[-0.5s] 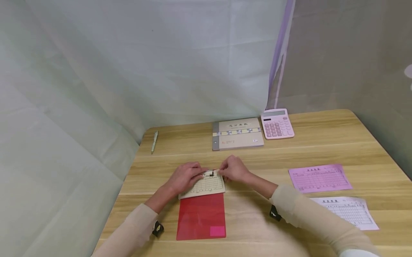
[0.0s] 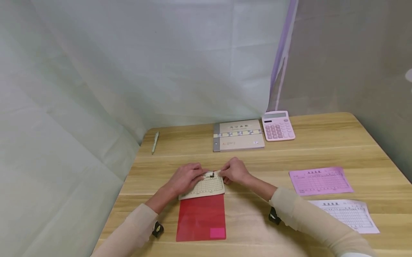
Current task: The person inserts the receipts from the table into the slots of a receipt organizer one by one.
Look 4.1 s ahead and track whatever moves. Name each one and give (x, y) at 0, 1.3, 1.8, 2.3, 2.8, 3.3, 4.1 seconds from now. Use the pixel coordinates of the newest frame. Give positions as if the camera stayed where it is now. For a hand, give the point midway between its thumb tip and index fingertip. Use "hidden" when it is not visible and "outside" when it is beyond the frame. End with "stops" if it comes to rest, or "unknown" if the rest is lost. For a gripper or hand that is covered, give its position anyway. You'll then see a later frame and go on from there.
pink receipt: (320, 181) (320, 181) (320, 181) (320, 181) (321, 181) (307, 169) (252, 185)
right hand: (212, 176) (256, 149) (318, 153) (331, 168) (334, 167) (322, 155) (262, 171)

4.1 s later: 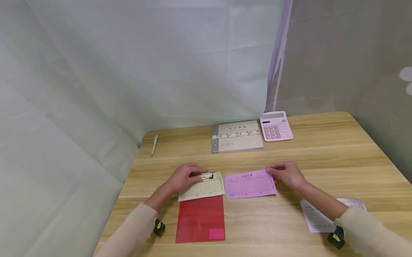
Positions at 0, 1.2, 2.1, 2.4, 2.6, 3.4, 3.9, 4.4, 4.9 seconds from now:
pink receipt: (250, 184) (237, 173) (211, 195) (204, 195) (205, 193) (203, 192) (201, 186) stops
right hand: (261, 171) (248, 159) (218, 177) (212, 179) stops

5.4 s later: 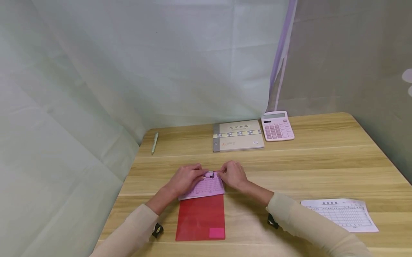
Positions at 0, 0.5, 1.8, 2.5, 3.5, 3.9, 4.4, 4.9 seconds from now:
white receipt: (339, 215) (339, 215) (339, 215) (339, 215) (317, 200) (292, 186) (272, 186) (269, 188)
right hand: (212, 175) (211, 175) (294, 163) (346, 197) (326, 186) (300, 174) (279, 175) (276, 176)

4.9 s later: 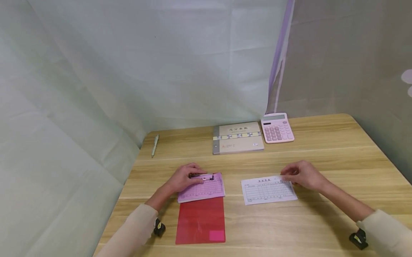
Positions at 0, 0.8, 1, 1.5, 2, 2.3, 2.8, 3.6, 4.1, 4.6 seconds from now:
white receipt: (268, 190) (266, 189) (264, 188) (244, 184) (219, 189) (212, 195) (205, 195) (202, 192) (201, 188) (201, 188)
right hand: (276, 178) (276, 177) (273, 176) (253, 171) (229, 174) (220, 179) (213, 180) stops

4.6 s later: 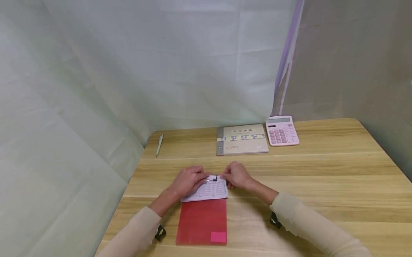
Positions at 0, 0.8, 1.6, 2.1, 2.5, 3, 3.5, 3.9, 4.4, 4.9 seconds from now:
right hand: (215, 179) (215, 170) (215, 180) (215, 180) (214, 180) (216, 183) (215, 183) (215, 183) (216, 183) (231, 172)

